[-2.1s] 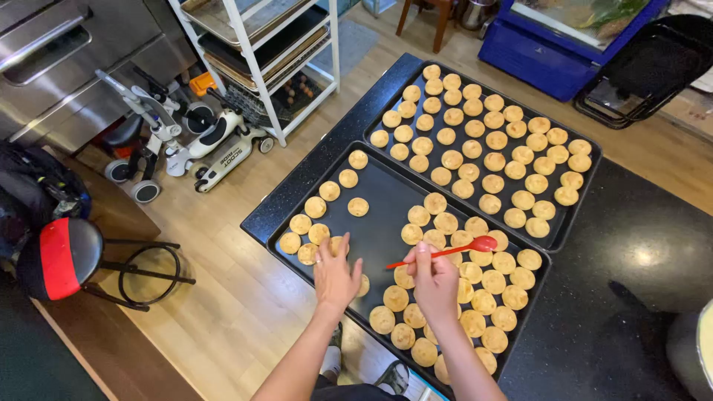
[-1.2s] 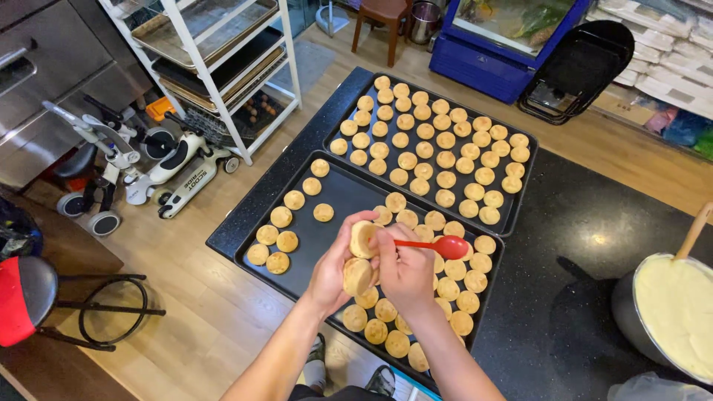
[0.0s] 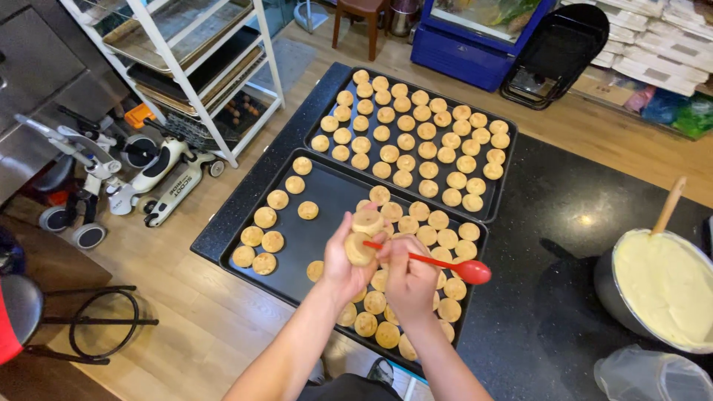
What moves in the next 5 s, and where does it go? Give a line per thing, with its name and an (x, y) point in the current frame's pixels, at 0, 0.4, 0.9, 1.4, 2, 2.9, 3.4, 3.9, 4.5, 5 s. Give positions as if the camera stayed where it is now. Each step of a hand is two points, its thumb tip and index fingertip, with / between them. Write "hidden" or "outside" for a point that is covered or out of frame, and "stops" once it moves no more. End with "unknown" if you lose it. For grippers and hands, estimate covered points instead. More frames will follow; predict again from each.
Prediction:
red plastic spoon: (432, 261) (466, 267) (421, 255) (417, 286) (410, 268) (444, 285) (430, 280) (430, 273) (411, 260) (425, 273)
round golden pastry: (368, 222) (367, 226) (375, 233) (366, 239) (367, 250) (351, 245) stops
round golden pastry: (360, 248) (359, 254) (365, 264) (356, 267) (356, 278) (338, 262) stops
round golden pastry: (309, 211) (309, 211) (309, 211) (309, 211) (309, 211) (309, 211) (309, 211) (308, 209) (345, 255) (361, 267)
round golden pastry: (316, 271) (316, 271) (316, 271) (316, 271) (316, 271) (315, 275) (314, 277) (323, 281) (341, 290) (357, 302)
left hand: (349, 213)/(374, 205) (350, 214)/(375, 207) (359, 220)/(381, 216) (347, 227)/(373, 225) (349, 237)/(371, 238) (346, 276)/(332, 256) (326, 274)/(313, 257) (324, 214)/(315, 205) (328, 245)/(353, 232) (347, 254)/(371, 242)
right hand: (395, 236)/(377, 260) (428, 251)/(405, 266) (384, 250)/(375, 271) (381, 266)/(367, 273) (380, 264)/(365, 285) (423, 274)/(404, 291) (410, 270)/(392, 289) (409, 264)/(391, 282) (370, 245)/(358, 268) (384, 257)/(367, 274)

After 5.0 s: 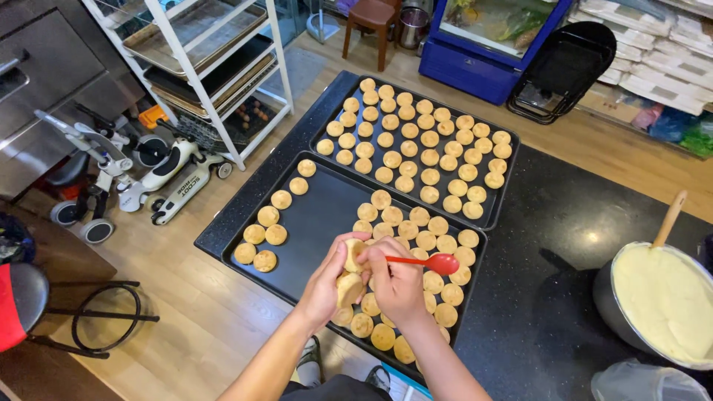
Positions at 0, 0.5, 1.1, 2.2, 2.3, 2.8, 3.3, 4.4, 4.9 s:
red plastic spoon: (414, 262) (416, 243) (417, 243) (400, 281) (403, 260) (390, 283) (399, 266) (396, 264) (392, 241)
round golden pastry: (354, 255) (360, 268) (361, 266) (348, 242) (351, 246) (347, 251) (318, 272) stops
round golden pastry: (349, 288) (352, 299) (357, 295) (345, 270) (348, 276) (348, 274) hidden (330, 309) (330, 309)
round golden pastry: (276, 235) (276, 235) (276, 235) (276, 235) (276, 235) (276, 235) (276, 235) (275, 231) (309, 239)
round golden pastry: (265, 261) (265, 261) (265, 261) (265, 261) (265, 261) (265, 261) (265, 261) hidden (308, 261)
left hand: (342, 244)/(366, 236) (348, 255)/(374, 249) (360, 253)/(379, 255) (336, 230)/(358, 226) (341, 233)/(364, 231) (337, 239)/(358, 240) (329, 282)/(317, 268) (289, 241)/(275, 220) (298, 231)/(312, 223)
right hand: (376, 245)/(360, 262) (394, 242)/(378, 265) (387, 242)/(371, 266) (363, 267)/(354, 280) (370, 259)/(355, 280) (363, 270)/(356, 289) (377, 258)/(361, 278) (374, 259)/(359, 280) (362, 234)/(347, 251)

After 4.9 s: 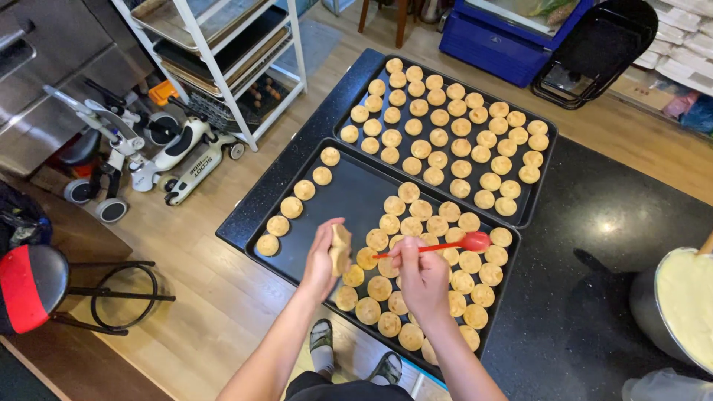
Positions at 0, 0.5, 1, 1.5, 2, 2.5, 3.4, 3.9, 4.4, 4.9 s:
red plastic spoon: (437, 247) (429, 275) (438, 265) (425, 288) (428, 265) (416, 250) (445, 264) (424, 241) (425, 240) (405, 252)
round golden pastry: (340, 236) (365, 247) (375, 247) (371, 242) (361, 245) (356, 249) (331, 259) stops
round golden pastry: (339, 260) (360, 283) (370, 280) (367, 272) (365, 271) (362, 271) (328, 290) stops
round golden pastry: (277, 226) (277, 226) (277, 226) (277, 226) (277, 226) (277, 226) (278, 224) (306, 224) (351, 224) (349, 228)
round golden pastry: (267, 245) (267, 245) (267, 245) (267, 245) (267, 245) (267, 245) hidden hidden (341, 260) (332, 263)
left hand: (328, 228)/(342, 219) (347, 233)/(374, 227) (359, 233)/(382, 230) (353, 227)/(375, 223) (343, 234)/(364, 227) (339, 237)/(356, 228) (293, 242)/(282, 218) (312, 219)/(313, 220) (336, 211)/(367, 206) (336, 212)/(367, 211)
right hand: (404, 238)/(387, 256) (392, 255)/(373, 261) (400, 250)/(385, 258) (385, 274)/(372, 282) (397, 257)/(378, 284) (393, 249)/(376, 270) (434, 250)/(413, 262) (406, 231)/(384, 247) (384, 217)/(362, 239) (370, 221)/(351, 239)

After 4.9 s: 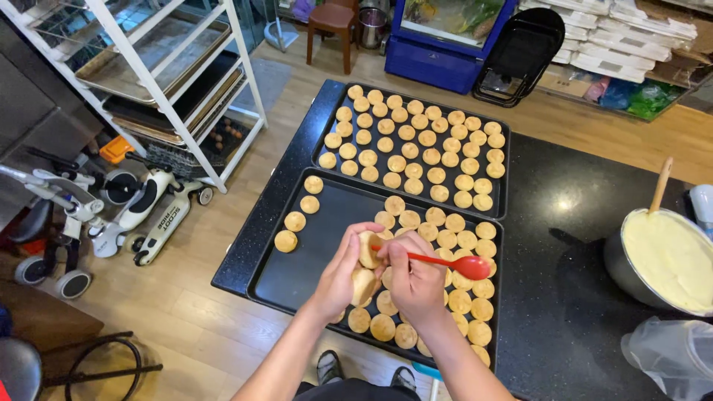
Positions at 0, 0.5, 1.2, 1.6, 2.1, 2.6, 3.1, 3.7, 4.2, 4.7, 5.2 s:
red plastic spoon: (435, 261) (437, 257) (456, 247) (431, 268) (433, 251) (412, 260) (394, 261) (390, 276) (402, 268) (423, 255) (420, 246)
round golden pastry: (370, 250) (370, 261) (409, 270) (413, 251) (355, 251) (340, 235) (345, 231) (349, 233) (352, 231) stops
round golden pastry: (362, 286) (363, 296) (400, 303) (405, 288) (349, 278) (335, 263) (343, 260) (347, 259) (348, 256) stops
round golden pastry: (285, 241) (285, 241) (285, 241) (285, 241) (285, 241) (285, 241) (285, 241) (285, 241) (285, 241) (285, 241) (301, 245)
left hand: (352, 237)/(380, 231) (355, 243)/(380, 241) (392, 258)/(401, 253) (397, 253)/(409, 248) (338, 244)/(356, 242) (329, 229)/(349, 228) (333, 226)/(355, 225) (338, 227)/(357, 230) (339, 224)/(358, 231) (360, 244)/(350, 237) (308, 237)/(301, 213)
right hand: (397, 239)/(379, 259) (405, 243)/(381, 261) (424, 247)/(408, 269) (407, 257)/(401, 269) (411, 239)/(388, 256) (380, 250)/(362, 265) (361, 251)/(349, 265) (360, 260)/(351, 269) (372, 256)/(355, 263) (404, 241)/(385, 252) (400, 233)/(381, 245)

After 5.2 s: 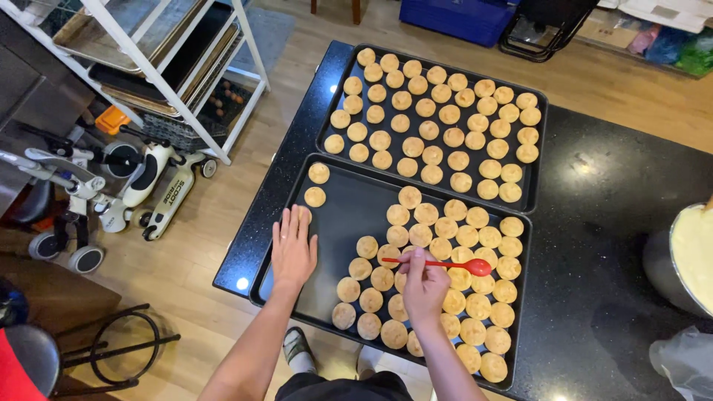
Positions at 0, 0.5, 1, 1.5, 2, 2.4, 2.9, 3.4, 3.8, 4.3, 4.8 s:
red plastic spoon: (441, 264) (440, 253) (451, 258) (458, 259) (455, 260) (446, 235) (444, 243) (490, 279) (484, 295) (464, 280) (446, 256)
round golden pastry: (313, 218) (327, 218) (364, 244) (379, 256) (382, 257) (383, 264) (389, 271) (360, 238) (371, 237) (395, 240) (386, 232)
round golden pastry: (307, 249) (329, 263) (361, 283) (368, 291) (370, 291) (364, 298) (379, 294) (361, 268) (372, 268) (396, 271) (388, 259)
left hand: (315, 236)/(306, 210) (334, 219)/(329, 209) (341, 233)/(378, 220) (370, 247)/(398, 236) (368, 241)/(397, 238) (375, 241)/(404, 254) (388, 254)/(403, 256) (342, 225)/(371, 228) (351, 222)/(383, 224) (373, 224)/(401, 223) (367, 217)/(389, 220)
right hand: (419, 248)/(397, 261) (413, 237)/(394, 252) (403, 243)/(381, 262) (410, 249)/(388, 263) (417, 245)/(395, 260) (420, 231)/(398, 254) (406, 244)/(396, 270) (452, 266)/(426, 279) (442, 276)/(416, 292) (427, 274)/(416, 292) (419, 253)/(402, 268)

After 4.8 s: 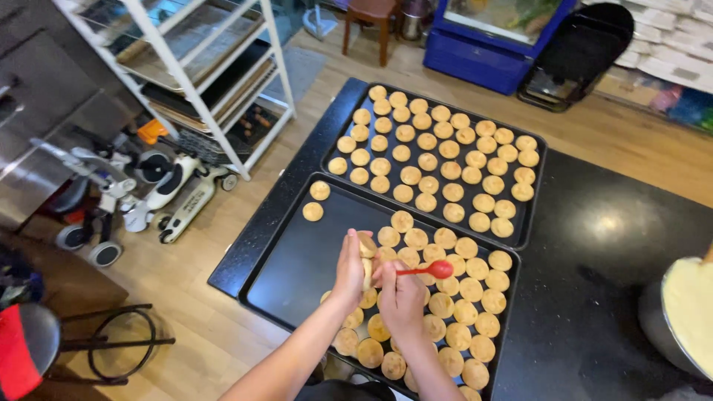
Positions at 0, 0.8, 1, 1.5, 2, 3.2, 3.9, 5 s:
red plastic spoon: (417, 272) (439, 266) (440, 261) (435, 233) (423, 233) (419, 244) (421, 260) (415, 254)
round golden pastry: (365, 245) (372, 221) stops
round golden pastry: (367, 273) (364, 235) (364, 235) (364, 235) hidden hidden hidden hidden
round golden pastry: (320, 190) (320, 190) (321, 188) (346, 204) (370, 230) (380, 237) (368, 219) (361, 231)
round golden pastry: (313, 212) (313, 212) (318, 217) (334, 233) (359, 259) (370, 266) (362, 245) (358, 246)
left hand: (350, 230)/(372, 236) (366, 215)/(349, 195) (333, 206)/(321, 176) (350, 198)/(352, 196) (353, 212)/(384, 213) (373, 226)/(393, 225) (350, 200)/(377, 202) (347, 221)/(367, 221)
right hand: (390, 265)/(374, 280) (420, 255)/(399, 275) (420, 250)/(398, 269) (416, 221)/(394, 236) (388, 209)/(372, 228) (388, 224)/(378, 244) (385, 240)/(367, 250) (391, 239)/(372, 244)

